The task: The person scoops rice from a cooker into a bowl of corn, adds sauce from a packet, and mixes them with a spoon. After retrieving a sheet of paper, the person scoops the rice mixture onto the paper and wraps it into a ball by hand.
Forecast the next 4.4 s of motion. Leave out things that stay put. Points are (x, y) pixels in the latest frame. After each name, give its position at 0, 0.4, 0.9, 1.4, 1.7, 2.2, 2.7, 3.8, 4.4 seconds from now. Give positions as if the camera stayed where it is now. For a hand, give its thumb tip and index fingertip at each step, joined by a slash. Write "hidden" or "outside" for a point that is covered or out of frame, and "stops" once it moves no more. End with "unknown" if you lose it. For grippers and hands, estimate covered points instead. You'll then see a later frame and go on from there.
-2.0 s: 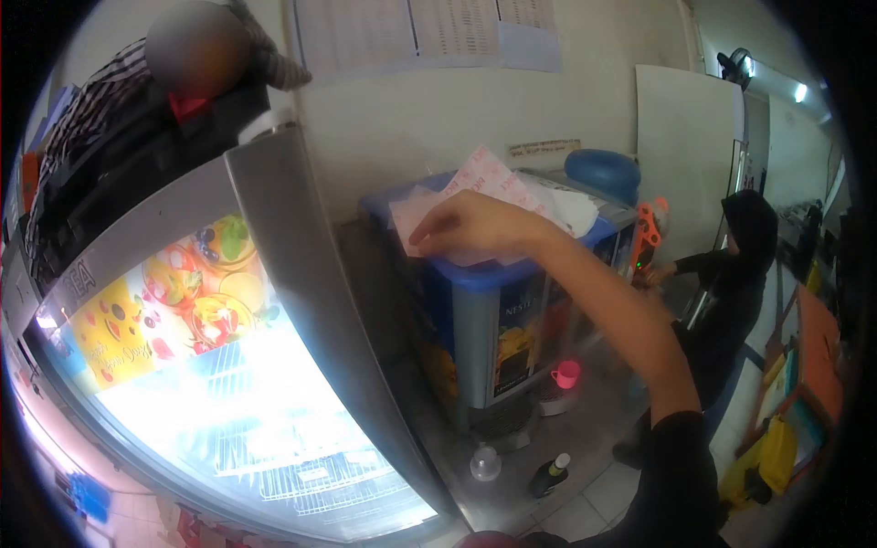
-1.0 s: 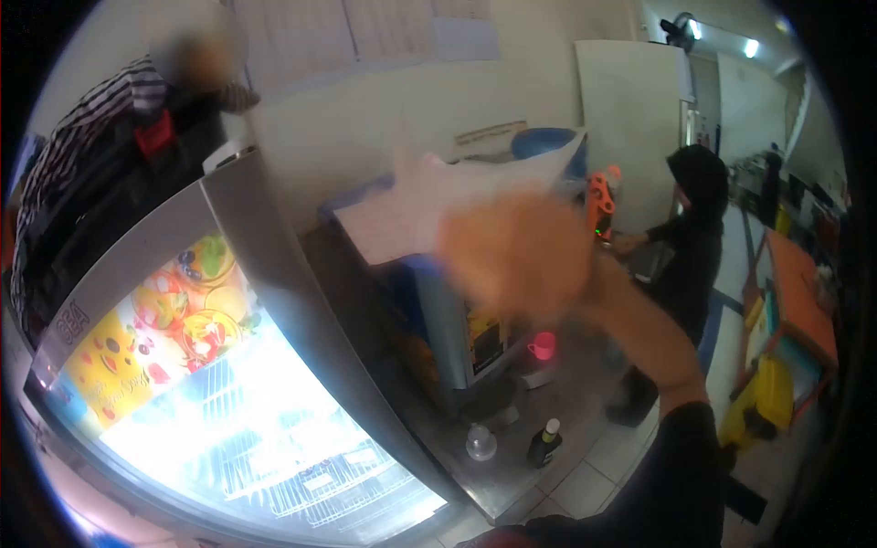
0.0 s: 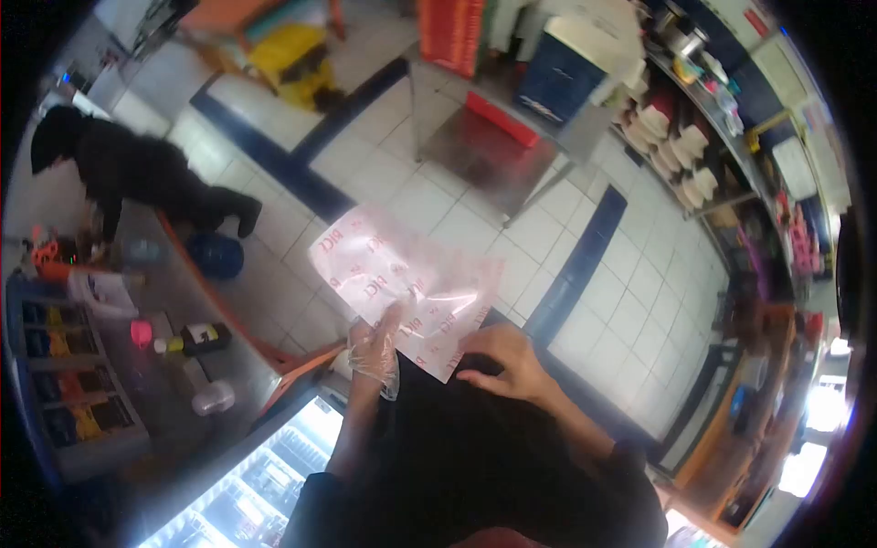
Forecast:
pink printed wrapping paper: (404, 290) (636, 319) (683, 320) (718, 313) (678, 291) (709, 124) (687, 85) (679, 74) (675, 73)
left hand: (395, 306)/(396, 296) (653, 316)/(652, 310) (673, 308)/(667, 301) (691, 290)/(687, 287) (659, 246)/(651, 238) (678, 109)/(668, 102) (644, 40)/(643, 27) (661, 39)/(658, 29) (643, 15)/(640, 11)
right hand: (469, 364)/(469, 340) (670, 316)/(652, 304) (698, 356)/(689, 343) (730, 336)/(721, 335) (718, 274)/(709, 281) (725, 131)/(721, 140) (703, 97)/(701, 104) (692, 83)/(694, 88) (662, 31)/(654, 25)

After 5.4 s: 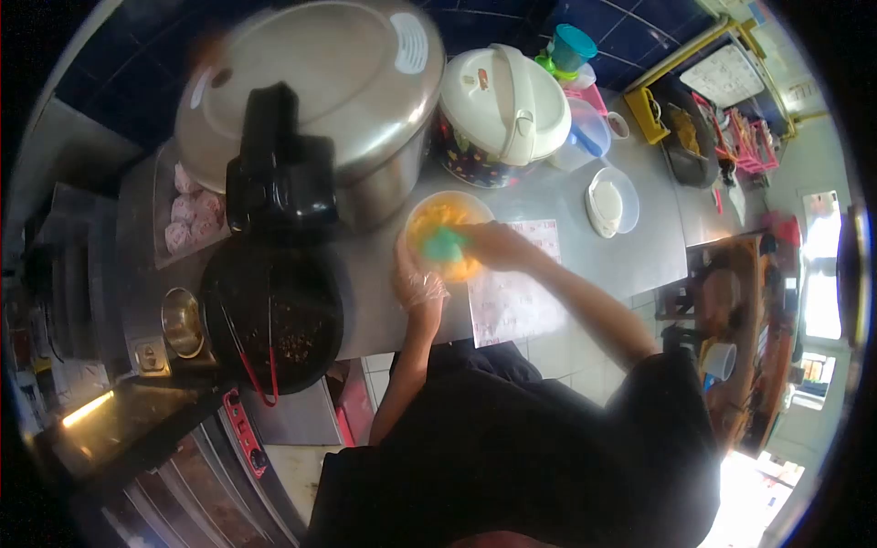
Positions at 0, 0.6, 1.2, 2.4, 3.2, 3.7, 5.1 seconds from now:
green plastic scoop: (443, 245) (443, 222) (451, 223) (459, 235) (448, 244) (460, 235) (442, 251)
left hand: (417, 244)/(410, 226) (422, 240)/(415, 222) (431, 244)/(423, 223) (437, 254)/(426, 229) (430, 249)/(423, 232) stops
right hand: (469, 245)/(455, 220) (475, 236)/(452, 203) (477, 228)/(465, 202) (481, 236)/(474, 224) (472, 247)/(468, 228) (487, 236)/(475, 214) (469, 253)/(468, 250)

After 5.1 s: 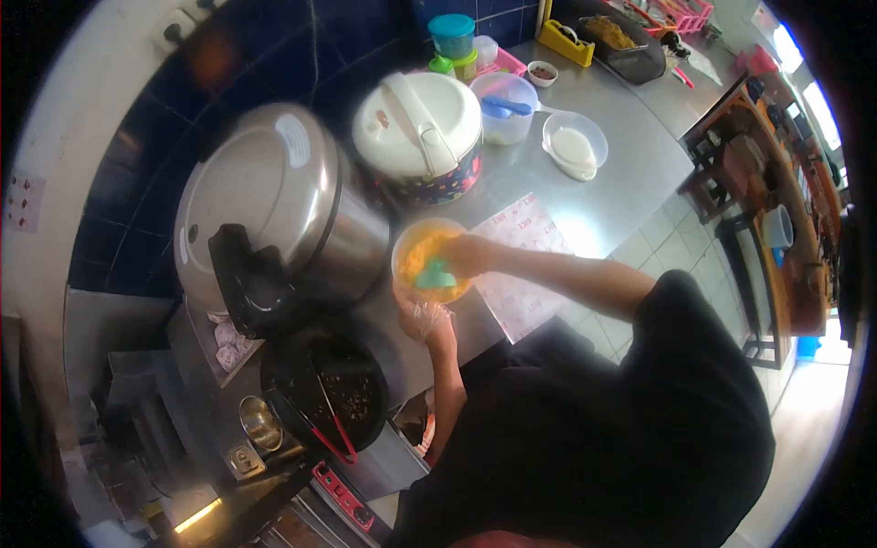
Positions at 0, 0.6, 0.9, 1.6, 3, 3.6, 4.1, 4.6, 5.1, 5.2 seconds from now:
green plastic scoop: (434, 275) (434, 265) (446, 246) (448, 255) (454, 277) (458, 273) (494, 257) (528, 262) (525, 265) (529, 256)
ball of yellow rice: hidden hidden (422, 248) hidden hidden hidden (468, 248) (513, 266) (510, 272) (518, 265)
left hand: (409, 282)/(404, 273) (407, 286)/(398, 276) (393, 257)/(377, 238) (447, 225)/(431, 193) (444, 240)/(448, 221) (457, 243)/(463, 221) (404, 242)/(389, 208) (380, 289)/(375, 269) (420, 287)/(389, 284) (422, 290)/(397, 283)
right hand: (456, 266)/(457, 263) (450, 255)/(460, 264) (473, 234)/(468, 248) (470, 244)/(465, 258) (470, 258)/(467, 271) (472, 253)/(466, 266) (528, 248)/(510, 252) (557, 278)/(550, 255) (551, 291)/(542, 267) (554, 284)/(548, 260)

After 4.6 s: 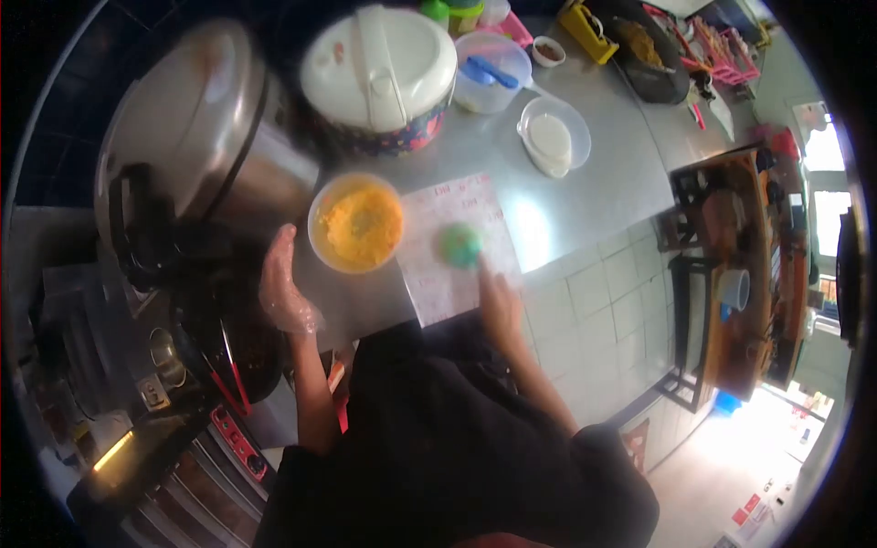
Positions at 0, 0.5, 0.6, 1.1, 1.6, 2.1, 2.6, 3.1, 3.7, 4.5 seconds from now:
clear plastic bowl of yellow rice mixture: (356, 222) (356, 222) (357, 221) (313, 253) (307, 259) stops
green plastic scoop: (460, 247) (459, 247) (466, 240) (316, 270) stops
left hand: (278, 256)/(281, 228) (330, 253)/(299, 241) (335, 253)/(310, 239) (293, 280)/(281, 276) (262, 367)/(300, 314) (389, 368)/(388, 343) (385, 369)/(377, 346) (361, 364)/(353, 337) (360, 357)/(351, 331) (364, 349)/(357, 323)
right hand: (486, 276)/(485, 250) (477, 285)/(473, 259) (481, 280)/(481, 255) (372, 240)/(351, 215) (431, 290)/(424, 274) (491, 311)/(485, 295) (494, 299)/(489, 283) (495, 294)/(491, 287) (491, 290)/(491, 286) (496, 308)/(497, 291)

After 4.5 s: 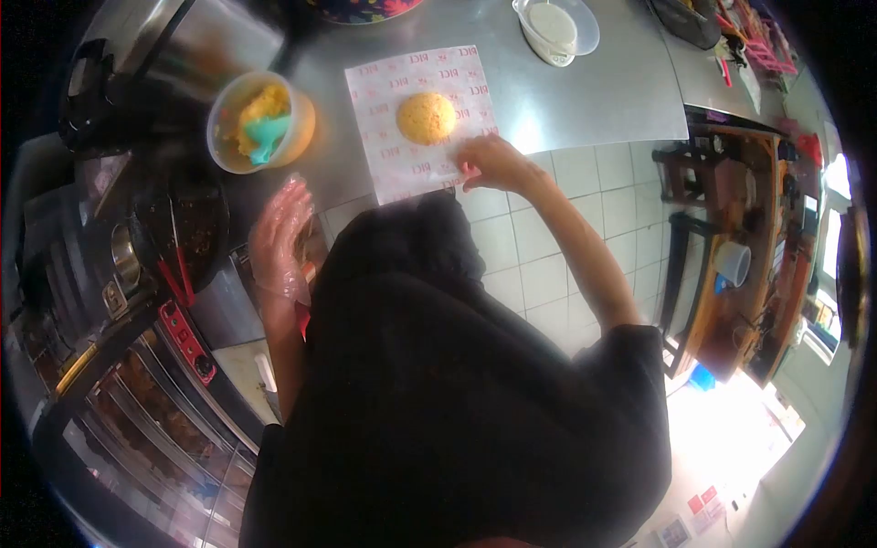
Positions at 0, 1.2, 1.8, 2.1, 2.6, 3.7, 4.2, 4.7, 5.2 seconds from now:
ball of yellow rice: (426, 118) (426, 118) (426, 118) (426, 118) (426, 118) (426, 118) (431, 136) hidden hidden
left hand: (291, 205)/(291, 179) (417, 152)/(420, 125) (428, 151)/(432, 141) (428, 168)/(437, 156) (422, 177)/(427, 166) (437, 171)/(436, 155) (445, 131)/(448, 102) (403, 123)/(396, 109) (396, 118)/(387, 108)
right hand: (469, 188)/(471, 169) (468, 145)/(466, 136) (471, 157)/(483, 152) (435, 196)/(434, 179) (441, 204)/(435, 197) (428, 79)/(428, 72) (454, 126)/(449, 118) (457, 107)/(463, 102) (467, 107)/(468, 106)

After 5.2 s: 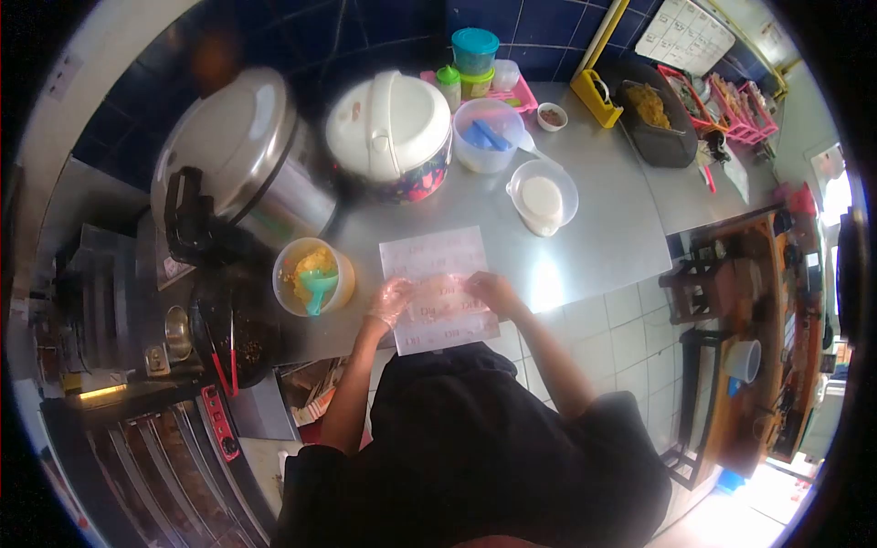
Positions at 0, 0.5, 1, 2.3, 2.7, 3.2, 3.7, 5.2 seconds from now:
pink printed wrapping paper: (440, 297) (438, 297) (438, 294) (441, 298) (460, 301) (490, 287) (522, 275) (541, 251)
pink printed wrapping paper: (437, 266) (437, 266) (437, 266) (437, 266) (437, 266) (437, 266) (430, 291) (419, 285)
left hand: (415, 290)/(409, 281) (410, 308)/(415, 298) (407, 297)/(405, 290) (418, 301)/(415, 289) (442, 312)/(436, 305) (477, 297)/(472, 283) (433, 298)/(425, 283) (330, 310)/(318, 305)
right hand: (466, 286)/(468, 284) (469, 299)/(463, 284) (466, 295)/(461, 283) (470, 302)/(469, 293) (483, 293)/(475, 283) (507, 264)/(493, 268) (528, 252)/(530, 260) (393, 312)/(384, 278)

